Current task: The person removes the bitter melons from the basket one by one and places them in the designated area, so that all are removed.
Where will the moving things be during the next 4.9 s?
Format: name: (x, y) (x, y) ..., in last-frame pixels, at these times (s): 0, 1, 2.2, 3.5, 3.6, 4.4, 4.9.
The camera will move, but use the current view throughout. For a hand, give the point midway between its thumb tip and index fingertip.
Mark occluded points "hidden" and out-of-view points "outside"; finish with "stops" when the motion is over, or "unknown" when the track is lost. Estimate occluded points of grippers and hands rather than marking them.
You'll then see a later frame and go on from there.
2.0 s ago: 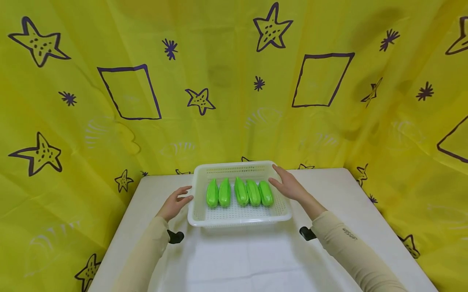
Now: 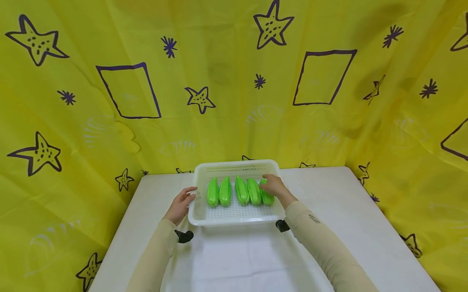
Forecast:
green bitter melon: (266, 193) (262, 193) (263, 195) (270, 177) (272, 176) (288, 170) (295, 177)
right hand: (266, 182) (265, 188) (261, 191) (270, 171) (272, 170) (290, 164) (296, 172)

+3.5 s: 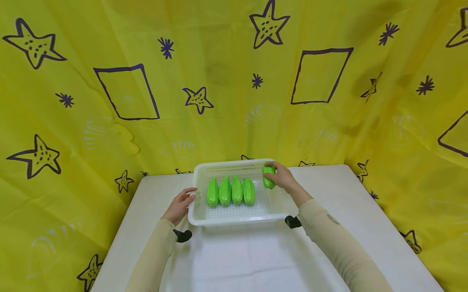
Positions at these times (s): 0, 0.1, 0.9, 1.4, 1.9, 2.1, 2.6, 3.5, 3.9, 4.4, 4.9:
green bitter melon: (268, 176) (270, 175) (286, 169) (292, 175) (297, 183) (298, 186) (297, 190) stops
right hand: (269, 170) (270, 169) (289, 163) (294, 171) (299, 178) (300, 182) (300, 188) stops

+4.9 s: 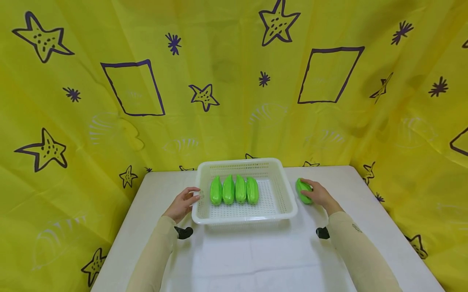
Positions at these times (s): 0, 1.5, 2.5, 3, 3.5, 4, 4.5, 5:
right hand: (305, 186) (307, 173) (285, 164) (272, 168) (266, 168) (264, 171) (262, 172) (262, 175)

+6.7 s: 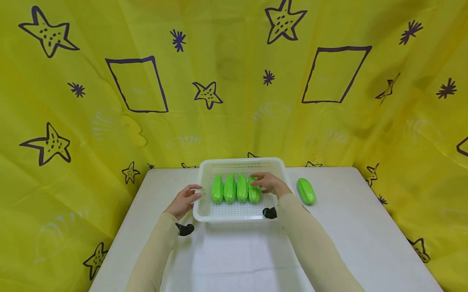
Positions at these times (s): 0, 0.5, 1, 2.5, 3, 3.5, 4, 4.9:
green bitter melon: (254, 190) (255, 189) (255, 188) (256, 174) (261, 165) (271, 164) (287, 166) (318, 175)
right hand: (254, 181) (255, 184) (256, 183) (258, 167) (264, 158) (273, 157) (289, 158) (322, 168)

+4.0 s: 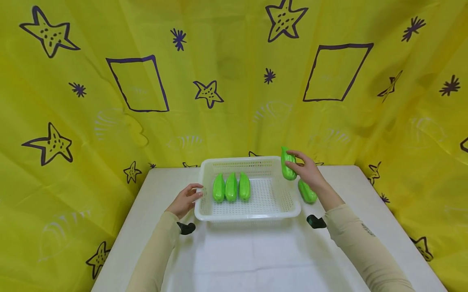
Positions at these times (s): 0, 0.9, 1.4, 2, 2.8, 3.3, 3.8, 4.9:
green bitter melon: (288, 165) (320, 174) (328, 179) (325, 189) (322, 189) stops
right hand: (291, 157) (323, 166) (330, 173) (326, 183) (323, 183) (321, 182) (325, 179) (307, 157)

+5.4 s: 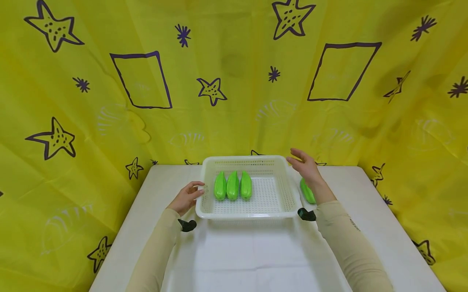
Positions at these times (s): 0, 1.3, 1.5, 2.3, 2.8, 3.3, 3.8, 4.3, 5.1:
green bitter melon: (246, 186) (246, 186) (246, 186) (246, 186) (246, 186) (250, 185) (257, 184) (258, 183) (257, 171)
right hand: (294, 154) (260, 168) (257, 171) (249, 177) (246, 182) (248, 183) (254, 181) (255, 180) (255, 166)

